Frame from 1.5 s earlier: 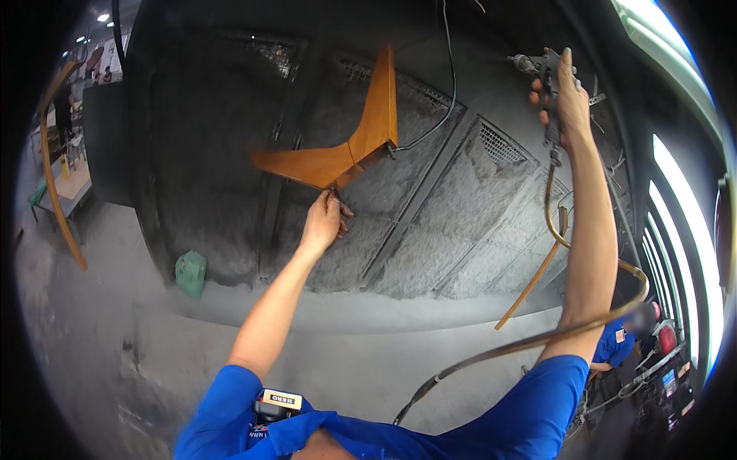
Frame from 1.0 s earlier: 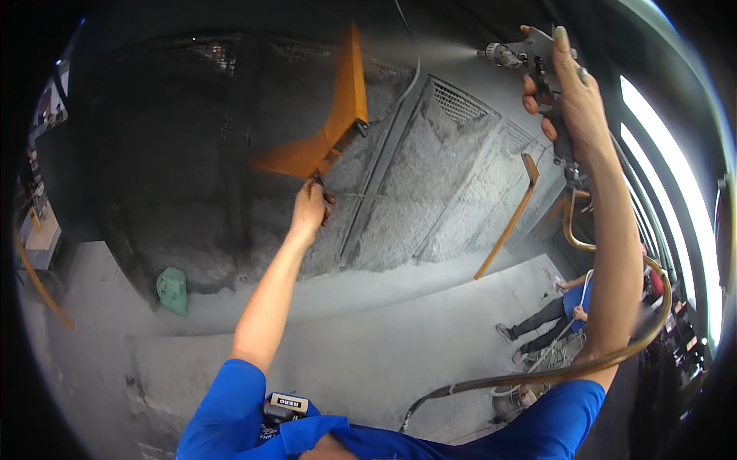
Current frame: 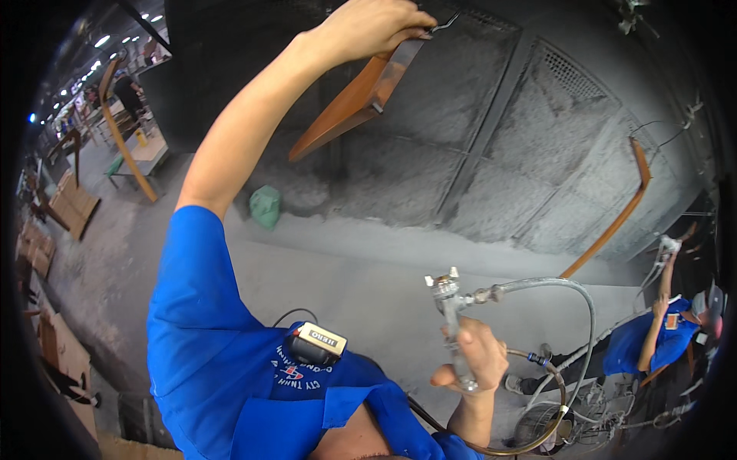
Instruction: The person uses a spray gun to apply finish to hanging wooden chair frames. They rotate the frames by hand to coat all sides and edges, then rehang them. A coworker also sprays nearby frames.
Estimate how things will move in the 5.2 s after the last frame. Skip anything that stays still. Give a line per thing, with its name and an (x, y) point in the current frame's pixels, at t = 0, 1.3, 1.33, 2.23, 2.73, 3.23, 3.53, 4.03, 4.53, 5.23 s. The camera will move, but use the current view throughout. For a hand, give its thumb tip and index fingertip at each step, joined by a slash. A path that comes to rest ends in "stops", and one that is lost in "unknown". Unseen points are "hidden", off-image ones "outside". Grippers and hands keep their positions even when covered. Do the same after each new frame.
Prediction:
metal spray gun with hose: (453, 316) (510, 372) (512, 370) (530, 320) (559, 283) (635, 115) outside (616, 63) (611, 79) (641, 125)
V-shaped wooden chair frame: (374, 86) (486, 99) (486, 98) (453, 97) (503, 75) (500, 63) (495, 65) (512, 74) stops
left hand: (424, 37)/(426, 23) (531, 55)/(544, 49) (532, 56)/(544, 50) (488, 65)/(497, 53) (322, 201)/(313, 202) (344, 201)/(361, 212) (341, 208)/(350, 219) (336, 212)/(344, 222) (334, 214)/(342, 219) (327, 207)/(330, 213)
right hand: (419, 382)/(455, 327) (512, 395)/(528, 375) (515, 392)/(530, 371) (549, 325)/(541, 314) (573, 279)/(574, 273) (656, 100)/(647, 99) outside (629, 34)/(617, 59) (637, 54)/(622, 68) (653, 98)/(643, 106)

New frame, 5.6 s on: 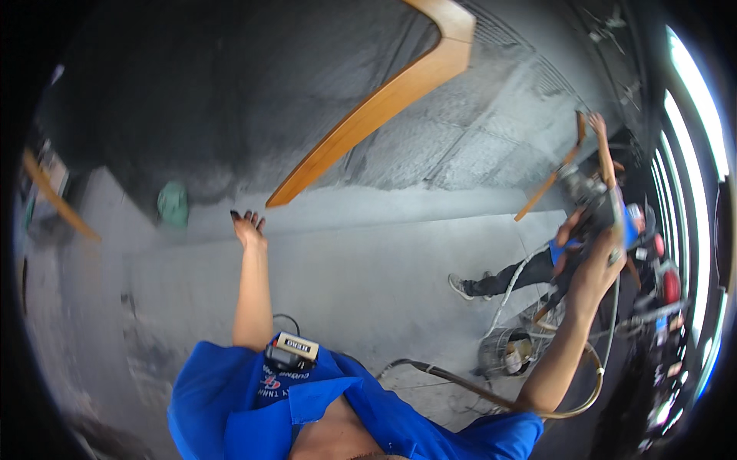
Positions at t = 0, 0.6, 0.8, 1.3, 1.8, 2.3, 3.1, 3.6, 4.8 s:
metal spray gun with hose: (597, 207) (541, 230) (591, 203) (531, 269) (578, 219) (586, 197) (575, 215) (444, 335) (395, 362)
V-shaped wooden chair frame: (449, 55) (449, 55) (449, 55) (449, 55) (449, 55) (476, 55) (555, 111) stops
left hand: (233, 211)/(235, 213) (218, 257)/(225, 253) (231, 248)/(239, 242) (236, 260)/(235, 258) (267, 210)/(268, 214) (282, 195)/(279, 203) (266, 219)/(260, 222) (275, 304)/(281, 311) (281, 300)/(280, 306)
right hand: (614, 226)/(602, 191) (557, 241)/(542, 208) (612, 213)/(599, 181) (549, 287)/(532, 247) (596, 236)/(582, 207) (600, 210)/(591, 192) (592, 233)/(576, 208) (439, 330)/(437, 338) (387, 358)/(398, 357)

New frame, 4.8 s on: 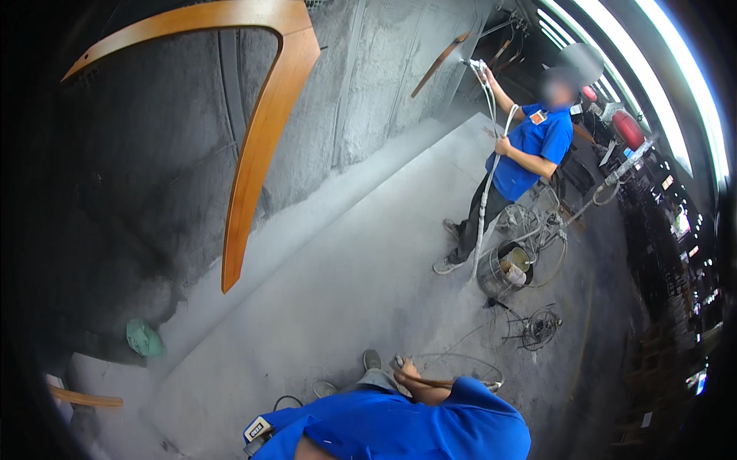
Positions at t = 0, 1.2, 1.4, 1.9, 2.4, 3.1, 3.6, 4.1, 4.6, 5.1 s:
metal spray gun with hose: (400, 363) (404, 337) (407, 335) (410, 311) (268, 411) (264, 403) (266, 392) outside outside outside
left hand: (266, 375)/(270, 379) (275, 354)/(276, 360) (306, 317)/(305, 320) (393, 343)/(381, 331) (272, 422)/(243, 410) (226, 438)/(238, 443) (222, 442)/(232, 441) outside outside outside
right hand: (390, 366)/(400, 357) (399, 338)/(407, 330) (404, 341)/(410, 326) (407, 320)/(404, 300) (278, 426)/(272, 409) (263, 413)/(264, 403) (261, 409)/(271, 378) outside outside outside

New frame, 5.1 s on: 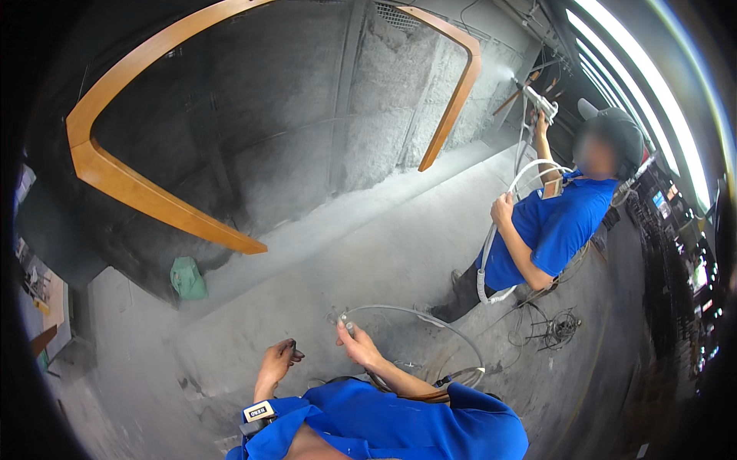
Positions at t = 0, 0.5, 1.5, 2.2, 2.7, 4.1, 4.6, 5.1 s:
metal spray gun with hose: (347, 324) (350, 321) (348, 318) (345, 322) (349, 325) (354, 327) (383, 253) (408, 248)
V-shaped wooden chair frame: (85, 149) (85, 149) (85, 149) (85, 149) (85, 149) (85, 149) (85, 149) (176, 77)
left hand: (290, 344)/(296, 342) (295, 338)/(300, 336) (294, 337)/(299, 335) (292, 342)/(297, 338) (295, 344)/(300, 340) (293, 333)/(300, 335) (247, 211)/(256, 214) (248, 218)/(258, 215)
right hand: (341, 321)/(341, 336) (344, 318)/(343, 328) (342, 317)/(341, 324) (338, 323)/(339, 328) (342, 324)/(343, 329) (354, 324)/(355, 343) (388, 248)/(377, 274) (412, 247)/(399, 265)

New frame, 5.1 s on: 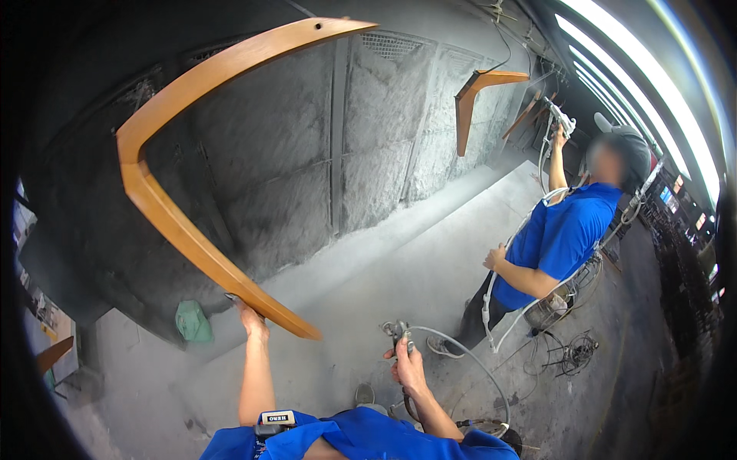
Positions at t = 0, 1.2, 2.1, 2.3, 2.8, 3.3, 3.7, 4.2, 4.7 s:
metal spray gun with hose: (401, 336) (336, 385) (318, 377) (327, 408) (307, 351) (319, 360) (382, 335) (420, 263) (308, 223)
V-shaped wooden chair frame: (132, 164) (70, 323) (148, 219) (164, 209) (164, 209) (164, 209) (192, 174) (175, 206) (164, 189)
left hand: (236, 296)/(247, 289) (266, 362)/(294, 363) (240, 357)/(259, 354) (237, 374)/(250, 372) (188, 376)/(198, 373) (191, 320)/(203, 320) (234, 296)/(254, 302) (267, 256)/(273, 253) (251, 219)/(238, 216)
right hand: (405, 336)/(392, 352) (344, 434)/(335, 358) (332, 418)/(321, 355) (338, 426)/(319, 392) (311, 379)/(307, 337) (320, 389)/(326, 332) (385, 360)/(374, 340) (434, 293)/(407, 282) (352, 253)/(311, 254)

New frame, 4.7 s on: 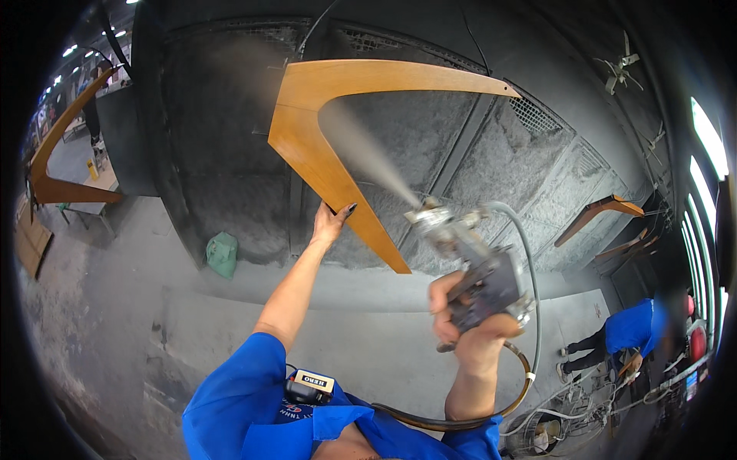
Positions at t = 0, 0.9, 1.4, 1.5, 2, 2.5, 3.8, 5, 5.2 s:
metal spray gun with hose: (478, 264) (561, 250) (575, 253) (583, 257) (543, 286) (500, 352) (484, 392) (463, 381) (469, 375)
V-shaped wooden chair frame: (295, 113) (337, 112) (348, 107) (351, 106) (344, 115) (327, 109) (360, 112) (433, 137) (461, 150)
left hand: (350, 206)/(337, 195) (354, 197)/(338, 188) (349, 201)/(334, 191) (347, 202)/(332, 191) (333, 184)/(331, 177) (276, 124)/(272, 114) (294, 153)/(296, 126) (384, 190)/(393, 180) (431, 211)/(440, 204)
right hand: (532, 335)/(442, 296) (593, 285)/(532, 282) (588, 275)/(546, 270) (594, 277)/(558, 270) (568, 313)/(507, 308) (525, 366)/(477, 368) (498, 400)/(464, 401) (469, 385)/(437, 393) (473, 379)/(453, 383)

